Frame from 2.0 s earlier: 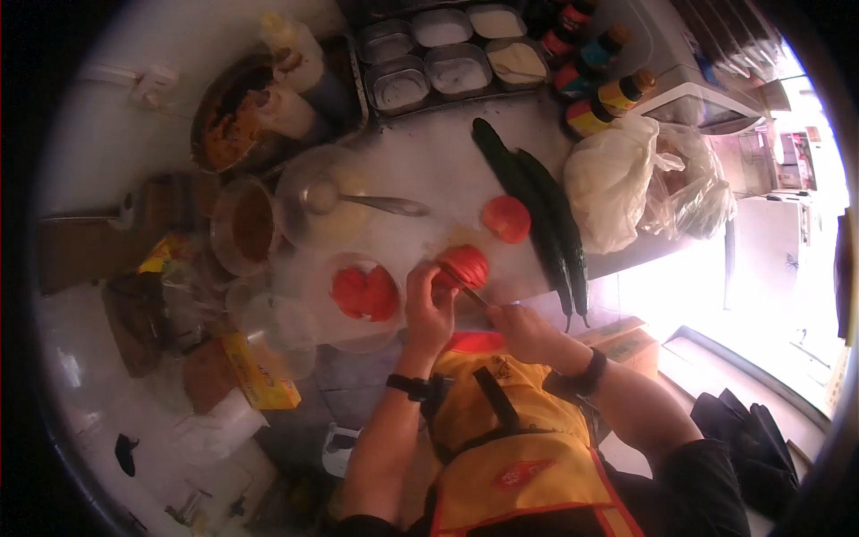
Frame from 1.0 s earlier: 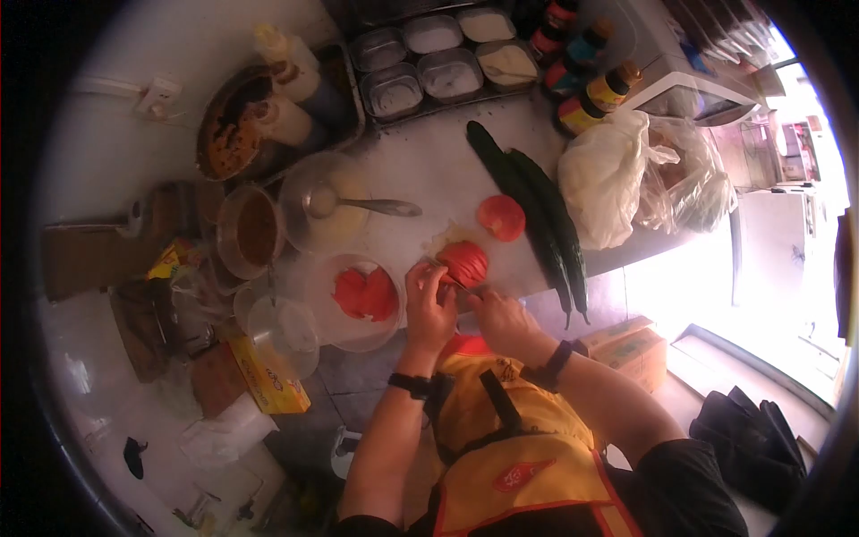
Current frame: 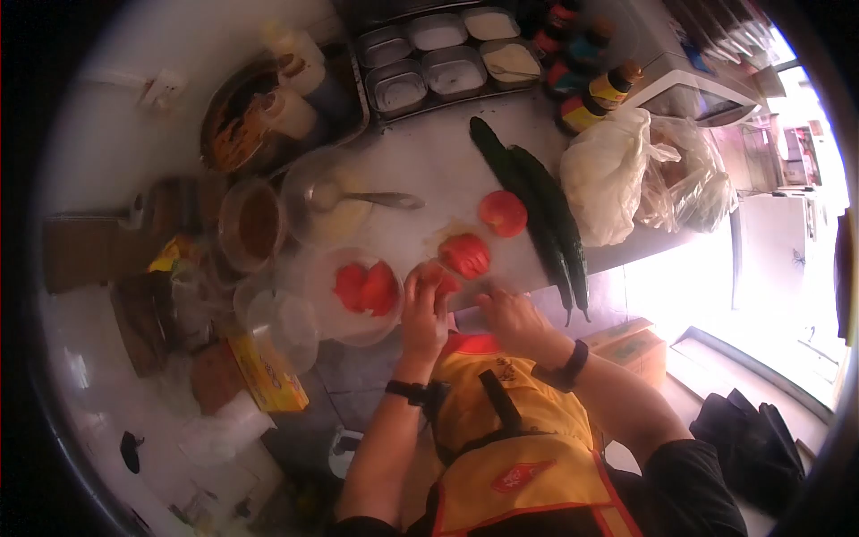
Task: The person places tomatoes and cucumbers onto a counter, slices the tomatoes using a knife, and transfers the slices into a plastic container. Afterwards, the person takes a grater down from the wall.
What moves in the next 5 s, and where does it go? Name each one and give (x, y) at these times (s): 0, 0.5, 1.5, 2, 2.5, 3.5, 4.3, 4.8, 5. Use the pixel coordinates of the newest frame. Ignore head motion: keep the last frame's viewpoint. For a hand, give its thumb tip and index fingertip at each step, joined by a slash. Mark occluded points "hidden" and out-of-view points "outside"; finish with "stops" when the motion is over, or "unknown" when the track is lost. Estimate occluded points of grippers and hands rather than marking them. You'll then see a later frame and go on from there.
small kitchen knife: (468, 291) (445, 278) (465, 296) (510, 289) (500, 253) (481, 236) (457, 277) (451, 247) (437, 283)
tomato half: (464, 255) (464, 255) (464, 255) (464, 252) (461, 252) (460, 254) (436, 293) (425, 334) (427, 335)
clear round plastic container of tomato slices: (360, 295) (360, 295) (360, 295) (360, 295) (360, 295) (446, 365) (445, 336) (429, 345) (431, 344)
left hand: (447, 292)/(436, 277) (442, 295)/(437, 280) (440, 297)/(439, 284) (448, 293)/(446, 270) (413, 332)/(405, 327) (432, 395)/(423, 369) (414, 350)/(427, 339) (400, 358)/(406, 328) (402, 359)/(410, 332)
right hand: (486, 315)/(484, 303) (467, 313)/(464, 302) (486, 324)/(482, 309) (520, 308)/(524, 303) (517, 281)/(520, 285) (514, 260)/(512, 252) (499, 289)/(489, 278) (488, 278)/(483, 268) (481, 293)/(474, 283)

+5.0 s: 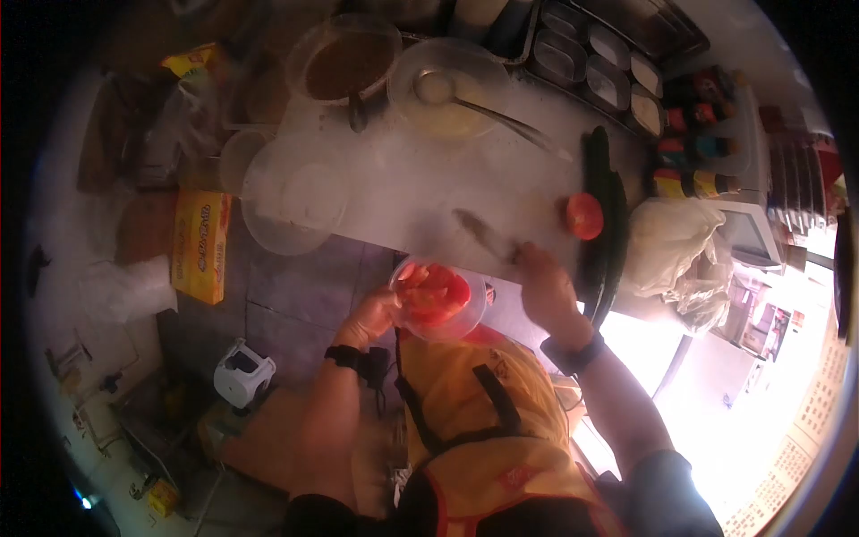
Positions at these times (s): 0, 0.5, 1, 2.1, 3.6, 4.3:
small kitchen knife: (490, 239) (566, 234) (493, 304) (558, 286) (549, 232) (554, 261)
tomato half: (428, 287) (436, 292) (447, 297) hidden hidden hidden
tomato half: (582, 216) (582, 216) (582, 216) (582, 216) (537, 237) (541, 237)
clear round plastic container of tomato slices: (438, 298) (449, 301) (458, 306) (429, 210) stops
left hand: (399, 299)/(416, 274) (414, 304)/(433, 272) (427, 314)/(436, 282) (558, 301)/(566, 265) (547, 254)/(551, 219) (548, 252)/(556, 220)
right hand: (529, 272)/(527, 259) (572, 275)/(572, 265) (533, 319)/(528, 312) (562, 329)/(564, 318) (557, 284)/(554, 278) (561, 302)/(555, 302)

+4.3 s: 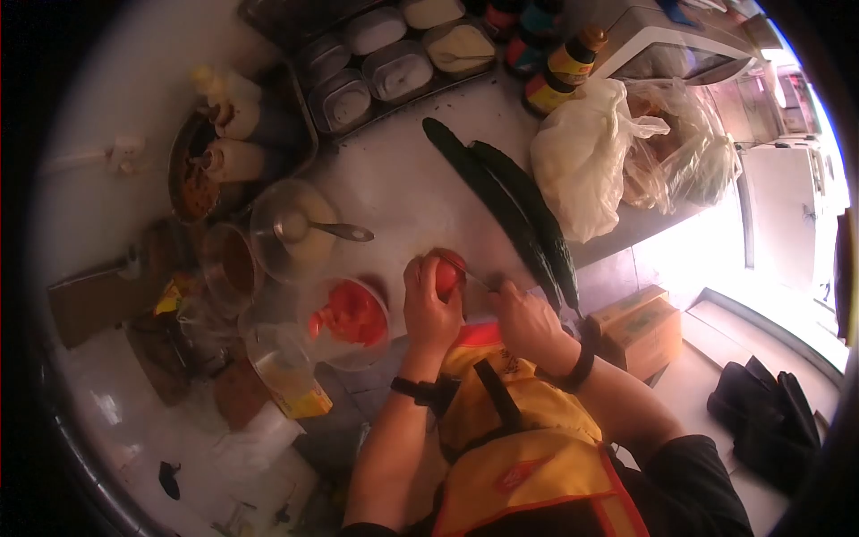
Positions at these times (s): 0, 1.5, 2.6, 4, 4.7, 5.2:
small kitchen knife: (475, 279) (445, 262) (445, 262) (465, 283) (466, 288) (457, 281)
right hand: (502, 313)/(502, 311) (480, 310)/(484, 301) (482, 308)/(478, 300) (488, 311)/(488, 307) (490, 323)/(490, 313) (486, 319)/(485, 306)

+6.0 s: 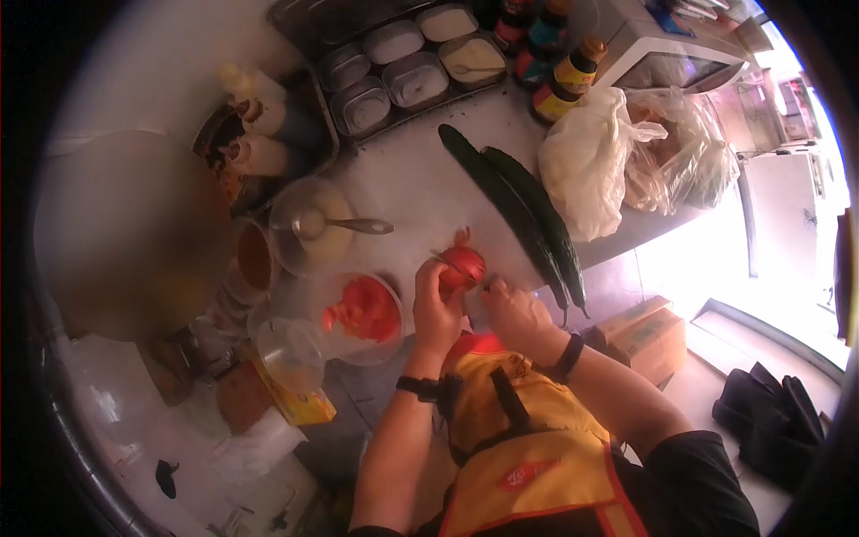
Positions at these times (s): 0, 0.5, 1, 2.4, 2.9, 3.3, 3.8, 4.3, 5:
small kitchen knife: (464, 274) (477, 287) (461, 275) (464, 275) (477, 290) (462, 273) (454, 272) (454, 276) (467, 279)
right hand: (499, 310)/(495, 302) (495, 317)/(504, 310) (489, 317)/(488, 305) (493, 317)/(486, 307) (496, 318)/(499, 314) (485, 314)/(486, 303) (488, 315)/(482, 304) (481, 315)/(478, 308) (490, 317)/(488, 309)

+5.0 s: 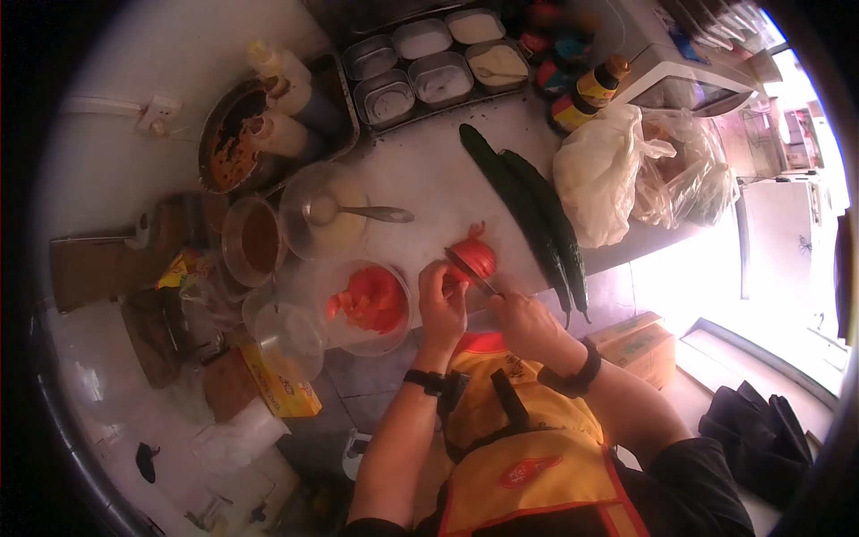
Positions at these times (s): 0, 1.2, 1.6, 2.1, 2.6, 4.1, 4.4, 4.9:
small kitchen knife: (476, 277) (478, 288) (487, 292) (473, 283) (469, 286) (516, 273) (516, 249) (502, 235)
clear round plastic container of tomato slices: (368, 305) (368, 305) (368, 305) (368, 305) (368, 305) (368, 305) (368, 305) (375, 335)
left hand: (463, 281)/(451, 262) (459, 282)/(448, 266) (456, 281)/(448, 268) (457, 282)/(448, 265) (454, 283)/(447, 273) (455, 275)/(449, 257) (424, 343)/(419, 336) (382, 362)/(371, 351)
right hand: (496, 315)/(495, 307) (503, 325)/(495, 317) (494, 320)/(497, 314) (492, 318)/(493, 311) (490, 321)/(495, 314) (518, 313)/(521, 312) (522, 281)/(524, 279) (517, 266)/(520, 260)

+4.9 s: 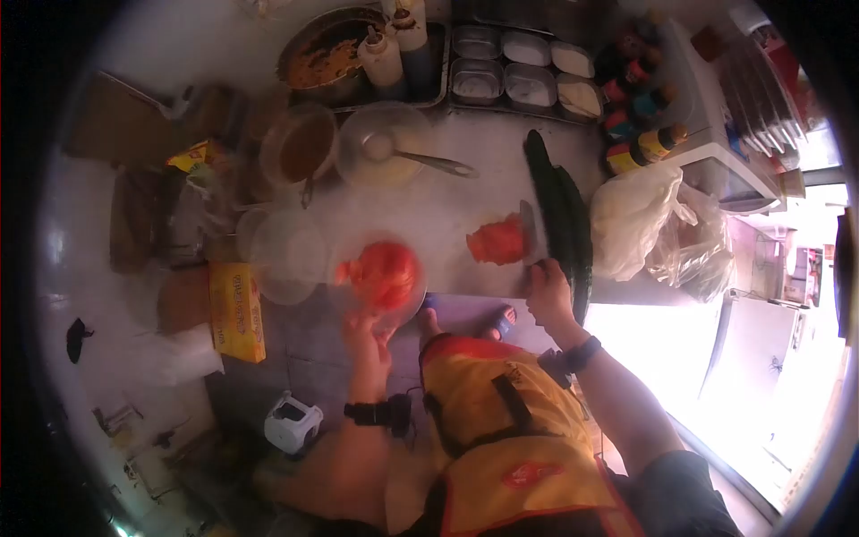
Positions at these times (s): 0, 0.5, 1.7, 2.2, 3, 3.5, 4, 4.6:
small kitchen knife: (530, 238) (520, 236) (519, 256) (446, 304) (439, 275) (463, 297) (445, 256) (407, 240)
tomato half: (498, 242) (494, 242) (410, 316) (414, 317) (407, 320) (393, 341) (386, 263) (346, 255)
clear round plastic container of tomato slices: (380, 282) (382, 338) (414, 323) (420, 322) (412, 325) (396, 349) (388, 273) (349, 265)
left hand: (376, 311)/(366, 298) (377, 356)/(368, 323) (401, 340)/(399, 297) (402, 344)/(404, 306) (399, 346)/(397, 301) (391, 360)/(386, 316) (368, 298)/(368, 283) (271, 307)/(274, 302)
right hand: (535, 269)/(536, 266) (531, 269)/(530, 266) (523, 278)/(525, 270) (479, 308)/(472, 298) (468, 291)/(471, 285) (471, 332)/(483, 323) (456, 287)/(463, 290) (394, 273)/(398, 279)

